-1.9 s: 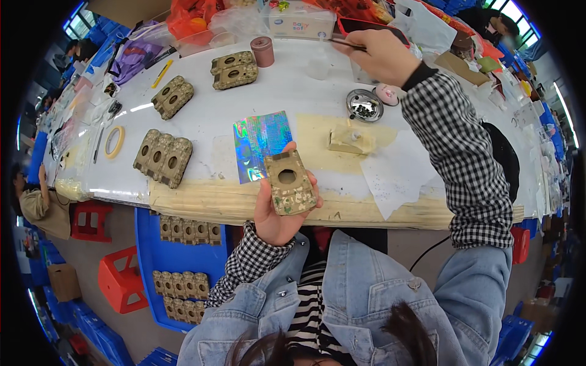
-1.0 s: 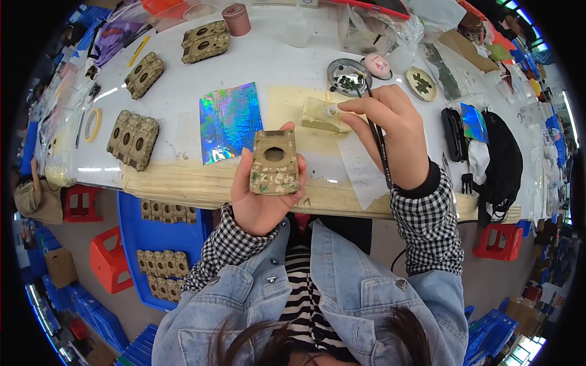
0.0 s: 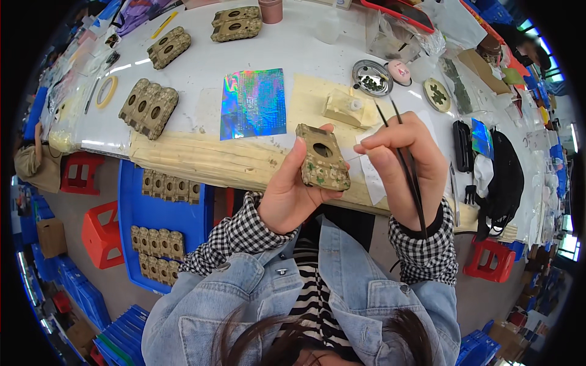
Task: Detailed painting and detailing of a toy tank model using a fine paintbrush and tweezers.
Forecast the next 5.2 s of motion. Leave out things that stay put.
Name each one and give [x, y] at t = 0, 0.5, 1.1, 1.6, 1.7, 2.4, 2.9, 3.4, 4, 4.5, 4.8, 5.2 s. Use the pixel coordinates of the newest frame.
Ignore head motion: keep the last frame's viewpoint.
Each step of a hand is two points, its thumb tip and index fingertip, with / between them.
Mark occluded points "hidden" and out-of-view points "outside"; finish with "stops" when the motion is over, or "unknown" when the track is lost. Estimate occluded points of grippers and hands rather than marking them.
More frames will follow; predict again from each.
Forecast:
camouflage toy tank hull: [322, 157] [324, 161] [324, 161] [322, 160] [322, 159] [308, 154] [317, 158] [318, 160] [313, 160] [300, 166] [325, 195] [341, 202]
black tweezers: [407, 169] [389, 165] [386, 165] [384, 162] [386, 162] [393, 131] [392, 170] [376, 167] [416, 135] [411, 132] [435, 187] [417, 204]
thin glue applicator stick: [353, 156] [339, 168] [337, 168] [335, 167] [335, 167] [366, 101] [343, 153] [328, 155] [377, 102] [354, 94] stops
left hand: [293, 138]/[330, 129] [297, 141]/[331, 132] [299, 141]/[331, 131] [296, 140]/[329, 130] [294, 140]/[328, 131] [270, 136]/[319, 122] [280, 140]/[325, 127] [283, 142]/[324, 129] [277, 142]/[324, 129] [258, 147]/[318, 134] [303, 172]/[343, 158] [331, 183]/[353, 165]
right hand: [368, 151]/[370, 142] [355, 150]/[355, 149] [350, 151]/[351, 150] [348, 148]/[349, 148] [351, 145]/[350, 145] [374, 101]/[379, 98] [355, 151]/[357, 143] [339, 152]/[342, 145] [390, 99]/[392, 99] [392, 102]/[393, 92] [429, 175]/[430, 150] [399, 197]/[397, 186]

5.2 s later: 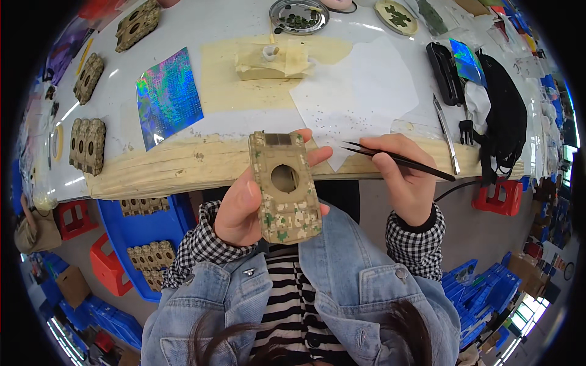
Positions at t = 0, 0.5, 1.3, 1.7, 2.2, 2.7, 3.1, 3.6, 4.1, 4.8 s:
camouflage toy tank hull: [285, 187] [287, 191] [285, 190] [286, 190] [281, 198] [271, 203] [270, 196] [263, 205] [271, 211] [262, 204]
black tweezers: [399, 160] [398, 149] [395, 148] [397, 147] [408, 129] [393, 115] [389, 123] [384, 117] [381, 117] [386, 116]
left hand: [249, 174]/[300, 129] [250, 182]/[297, 122] [250, 182]/[302, 129] [252, 183]/[304, 128] [229, 197]/[310, 137] [218, 208]/[300, 153] [211, 200]/[298, 135] [206, 226]/[292, 120] [225, 251]/[292, 128] [208, 222]/[289, 126]
right hand: [372, 155]/[368, 141] [371, 140]/[361, 135] [369, 139]/[360, 135] [370, 138]/[361, 135] [389, 121]/[362, 129] [378, 104]/[346, 121] [375, 110]/[345, 118] [384, 102]/[343, 113] [384, 100]/[339, 116] [390, 100]/[343, 112]

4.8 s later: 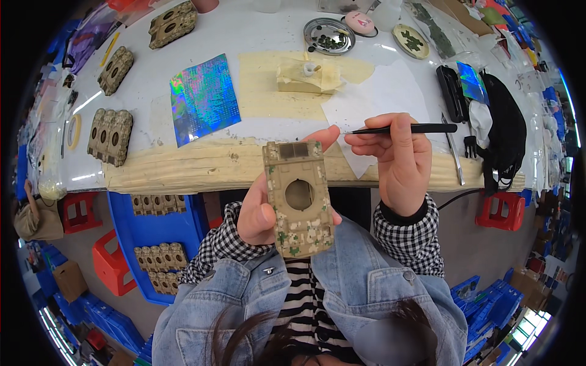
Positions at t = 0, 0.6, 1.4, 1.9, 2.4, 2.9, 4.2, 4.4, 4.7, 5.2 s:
camouflage toy tank hull: [298, 199] [305, 165] [303, 160] stops
black tweezers: [401, 129] [405, 148] [395, 157] [396, 159] [392, 163] [390, 160] [388, 159] stops
left hand: [253, 209]/[319, 134] [254, 149]/[316, 129] [260, 141]/[315, 134] [259, 139]/[317, 131] [260, 140]/[316, 131] [259, 139]/[317, 131] [262, 138]/[317, 131] [261, 138]/[316, 130] [256, 139]/[316, 131] [253, 138]/[316, 133]
right hand: [405, 115]/[365, 125] [356, 154]/[339, 154] [329, 171]/[326, 163] [326, 173]/[326, 162] [322, 176]/[323, 163] [321, 175]/[322, 162] [319, 174]/[320, 162] [319, 174]/[319, 162] [328, 165]/[320, 159] [330, 163]/[323, 156]

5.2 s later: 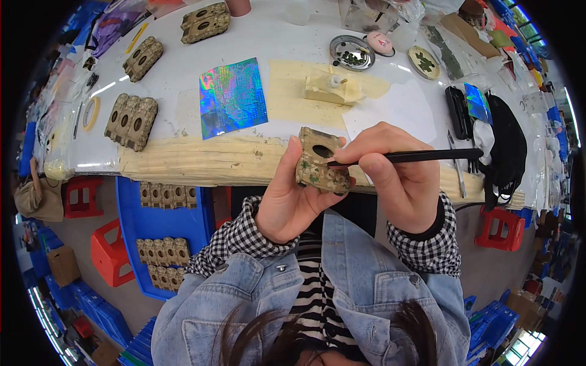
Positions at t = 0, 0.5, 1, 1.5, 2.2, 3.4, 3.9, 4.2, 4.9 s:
camouflage toy tank hull: [323, 161] [324, 162] [322, 162] [293, 141] [301, 144] hidden [302, 147] [300, 147] [333, 173]
black tweezers: [405, 156] [401, 156] [408, 146] [381, 99] [396, 135] hidden [404, 102] [375, 89] [421, 160]
thin glue applicator stick: [332, 71] [332, 71] [332, 71] [347, 81] [339, 126] hidden [361, 78] [343, 76] [332, 71]
left hand: [281, 137]/[338, 138] [284, 138]/[339, 139] [282, 138]/[339, 138] [255, 123]/[316, 117] [259, 127]/[321, 122] unknown
right hand: [356, 160]/[349, 155] [355, 160]/[345, 154] [387, 141]/[365, 130] [356, 87]/[361, 75] [357, 118]/[360, 109] unknown

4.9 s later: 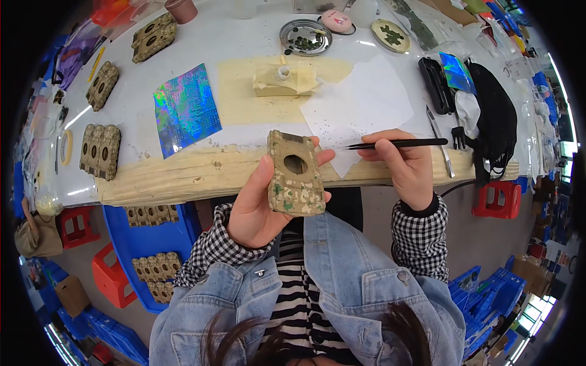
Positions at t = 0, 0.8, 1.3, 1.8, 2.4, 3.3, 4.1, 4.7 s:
camouflage toy tank hull: [296, 173] [294, 175] [294, 174] [294, 173] [294, 173] [284, 158] stops
black tweezers: [396, 144] [390, 137] [389, 137] [390, 137] [395, 135] [372, 170] [370, 168] [368, 166]
left hand: [252, 147]/[303, 131] [257, 152]/[303, 132] [257, 152]/[304, 134] [257, 151]/[304, 132] [257, 149]/[304, 132] [236, 143]/[296, 128] unknown
right hand: [377, 142]/[366, 138] [371, 136]/[360, 138] [371, 135]/[359, 139] [373, 134]/[360, 138] [379, 131]/[366, 135] [343, 169]/[322, 158] [338, 169]/[320, 159] [332, 168]/[318, 157]

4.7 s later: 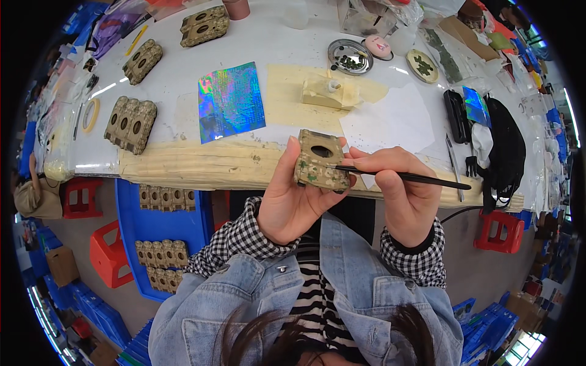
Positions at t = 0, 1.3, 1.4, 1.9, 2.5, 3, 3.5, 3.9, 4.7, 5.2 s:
black tweezers: [401, 176] [398, 177] [398, 177] [397, 177] [397, 175] [397, 174] [397, 172] [396, 174] [395, 174] [411, 151]
right hand: [372, 173]/[360, 162] [367, 176]/[357, 161] [367, 176]/[357, 162] [368, 175]/[358, 162] [368, 173]/[359, 161] [372, 172]/[359, 160] [371, 171]/[358, 160] [367, 171]/[356, 160] [366, 172]/[356, 160] [394, 146]/[384, 131]

